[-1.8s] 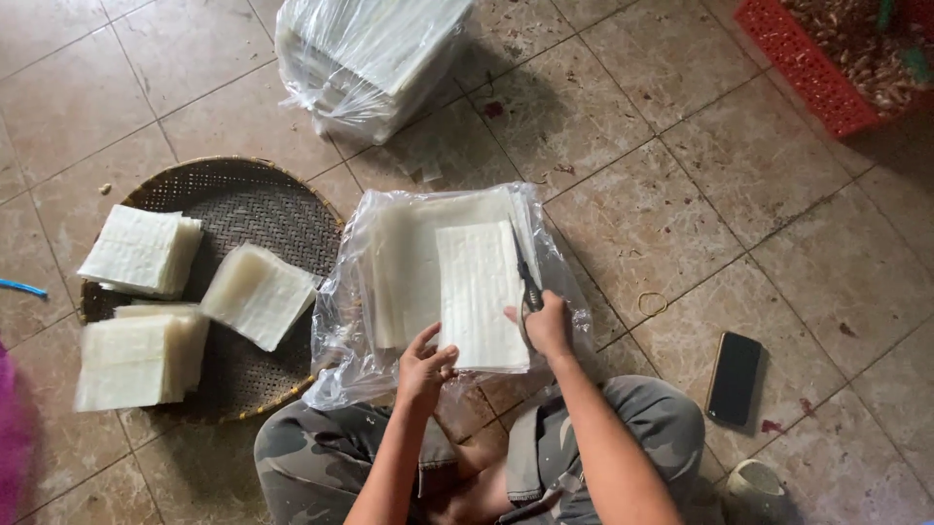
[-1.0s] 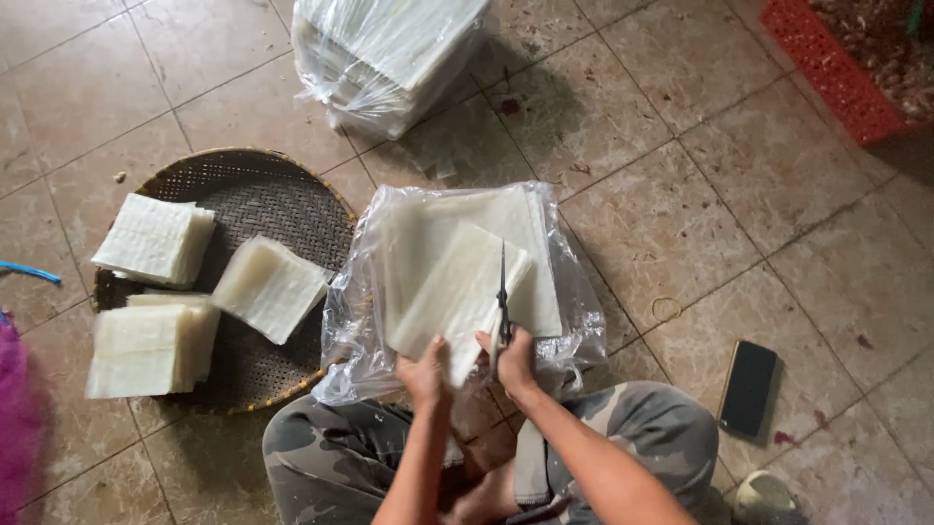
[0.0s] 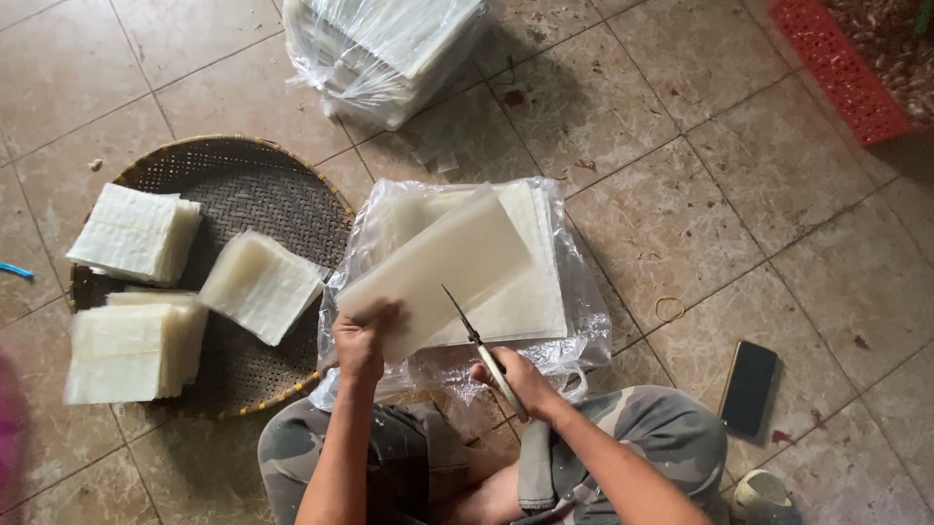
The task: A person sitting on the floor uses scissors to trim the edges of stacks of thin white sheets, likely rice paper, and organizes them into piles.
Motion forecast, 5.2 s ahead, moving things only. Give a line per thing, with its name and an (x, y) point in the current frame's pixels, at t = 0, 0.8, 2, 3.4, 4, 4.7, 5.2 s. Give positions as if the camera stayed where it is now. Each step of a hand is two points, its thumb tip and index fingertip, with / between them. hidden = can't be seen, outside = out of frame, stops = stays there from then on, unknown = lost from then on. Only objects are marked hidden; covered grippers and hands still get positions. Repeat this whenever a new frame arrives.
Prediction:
scissors: (479, 344) (479, 338) (460, 318) (503, 269) (521, 268) (524, 263) (547, 257)
small stack of rice paper sheets: (435, 271) (450, 285) (441, 304) (476, 293) (270, 294) (261, 292) (262, 298)
left hand: (391, 307)/(380, 304) (409, 316)/(395, 307) (404, 326)/(390, 314) (467, 290)/(446, 284) (269, 308)/(242, 305) (305, 307)/(277, 301) (443, 303)/(402, 289)
right hand: (459, 370)/(480, 378) (462, 353)/(480, 374) (455, 322)/(468, 358) (512, 297)/(522, 294) (515, 288)/(530, 293) (515, 287)/(535, 293) (553, 285)/(559, 288)

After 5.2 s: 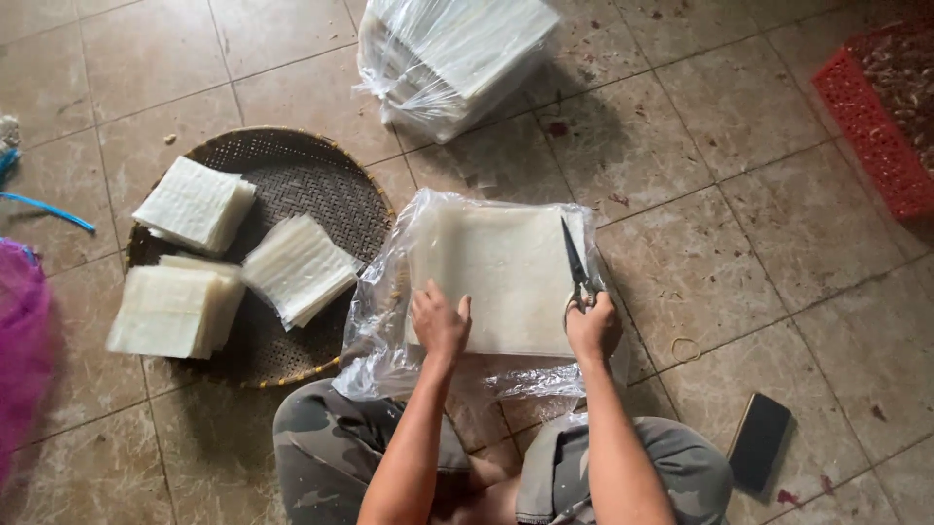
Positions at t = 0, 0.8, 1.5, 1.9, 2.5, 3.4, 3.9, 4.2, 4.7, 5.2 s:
scissors: (578, 273) (602, 276) (513, 366) (516, 354) (513, 357) (517, 351) (515, 336) (514, 335) (511, 318) (504, 297)
stack of large rice paper sheets: (501, 280) (498, 278) (435, 226) (468, 239) (472, 240) (498, 267) (502, 280) (502, 282) (495, 286) (492, 284)
left hand: (469, 302)/(433, 282) (453, 299)/(447, 276) (398, 278)/(387, 252) (422, 287)/(415, 262) (425, 288)/(420, 265) (446, 305)/(442, 283) (456, 321)/(454, 289) (459, 320)/(454, 288) (458, 319)/(450, 295) (456, 316)/(447, 301)
right hand: (580, 300)/(586, 304) (592, 302)/(600, 307) (524, 384)/(505, 389) (512, 377)/(505, 377) (520, 379)/(505, 386) (504, 362)/(511, 382) (512, 346)/(509, 369) (510, 344)/(512, 375) (509, 321)/(506, 355) (503, 297)/(496, 326)

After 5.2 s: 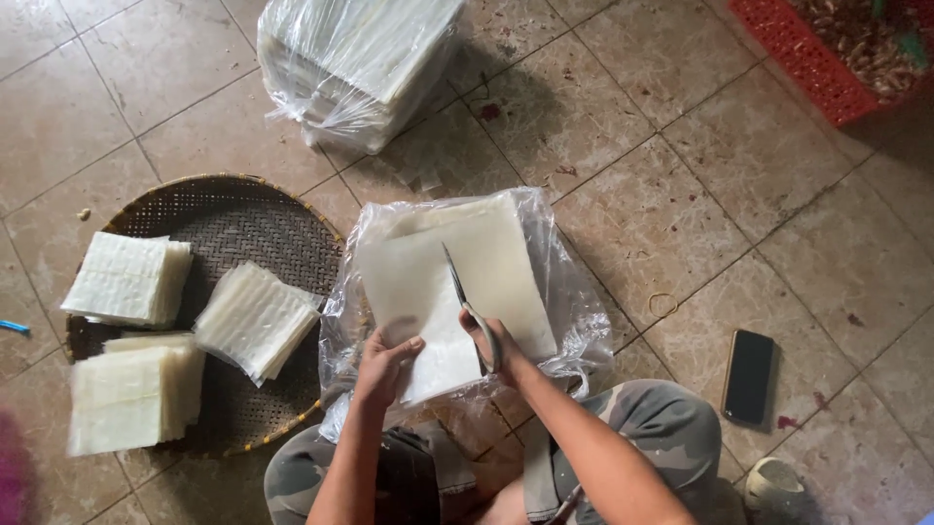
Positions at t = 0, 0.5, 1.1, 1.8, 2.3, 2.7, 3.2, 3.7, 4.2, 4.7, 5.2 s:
scissors: (466, 306) (454, 286) (530, 264) (523, 287) (526, 301) (537, 315) (544, 304) (520, 292) (522, 281) (509, 308) (497, 334)
stack of large rice paper sheets: (450, 298) (425, 310) (467, 297) (479, 290) (479, 299) (485, 309) (479, 295) (466, 322) (467, 302) (451, 315) (444, 320)
left hand: (422, 338)/(410, 324) (415, 340)/(401, 328) (464, 323)/(451, 312) (480, 331)/(438, 318) (485, 332)/(456, 325) (474, 335)/(440, 328) (466, 354)/(453, 352) (454, 327)/(439, 313) (459, 318)/(454, 315) (419, 350)/(417, 345) (437, 363)/(428, 367)
right hand: (465, 307)/(465, 337) (446, 279)/(455, 308) (528, 288)/(532, 297) (528, 322)/(542, 320) (531, 339)/(541, 335) (523, 353)/(541, 349) (511, 326)/(531, 323) (503, 313)/(501, 291) (488, 302)/(509, 301) (474, 341)/(495, 334) (464, 355)/(482, 351)

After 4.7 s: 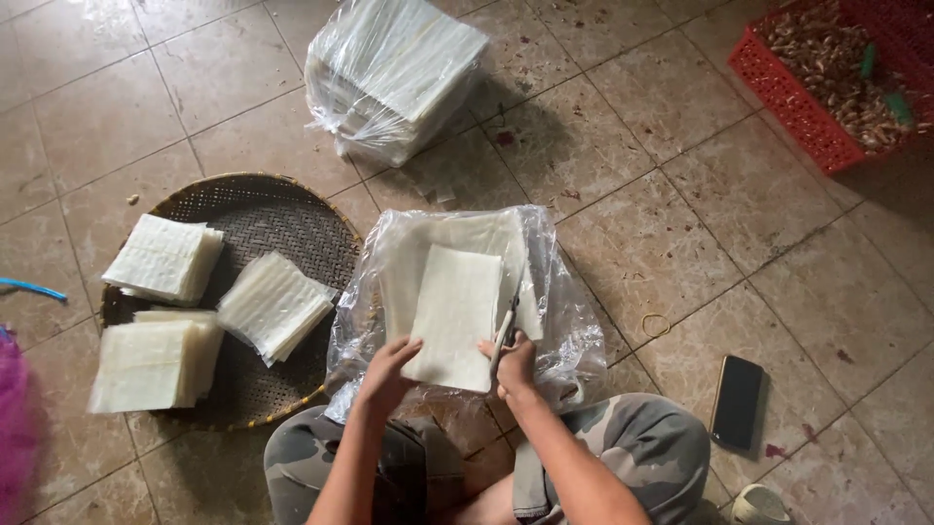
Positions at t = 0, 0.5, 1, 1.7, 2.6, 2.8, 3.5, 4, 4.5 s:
scissors: (511, 315) (498, 340) (496, 341) (482, 388) (469, 370) (469, 367) (468, 363) (460, 352) (454, 351)
stack of large rice paper sheets: (455, 316) (449, 323) (454, 323) (402, 284) (434, 302) (435, 301) (445, 315) (442, 320) (436, 324)
left hand: (422, 344)/(422, 342) (439, 362)/(431, 367) (443, 352)/(422, 366) (365, 325)/(363, 319) (396, 331)/(395, 326) (398, 331)/(395, 325) (414, 343)/(403, 339) stops
right hand: (475, 344)/(496, 339) (465, 357)/(483, 355) (461, 356)/(483, 361) (482, 400)/(475, 403) (456, 392)/(472, 408) (456, 393)/(478, 411) (450, 384)/(478, 407) (445, 368)/(465, 397) (442, 368)/(462, 394)

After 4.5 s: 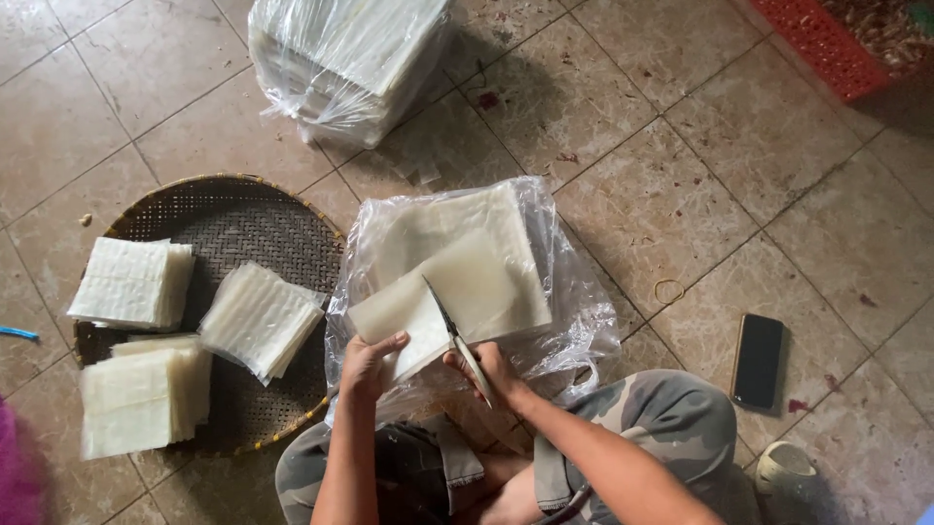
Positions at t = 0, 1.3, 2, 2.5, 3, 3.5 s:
scissors: (454, 334) (442, 315) (444, 316) (514, 244) (483, 278) (492, 274)
stack of large rice paper sheets: (432, 306) (405, 329) (403, 332) (438, 300) (461, 294) (460, 290)
left hand: (406, 334)/(392, 326) (408, 340)/(396, 330) (404, 340)/(391, 330) (445, 309)/(426, 301) (470, 298)/(431, 295) (459, 294)/(435, 294)
right hand: (443, 354)/(467, 377) (437, 313)/(451, 355) (436, 317)/(448, 351) (506, 270)/(522, 277) (498, 305)/(510, 303) (503, 296)/(511, 299)

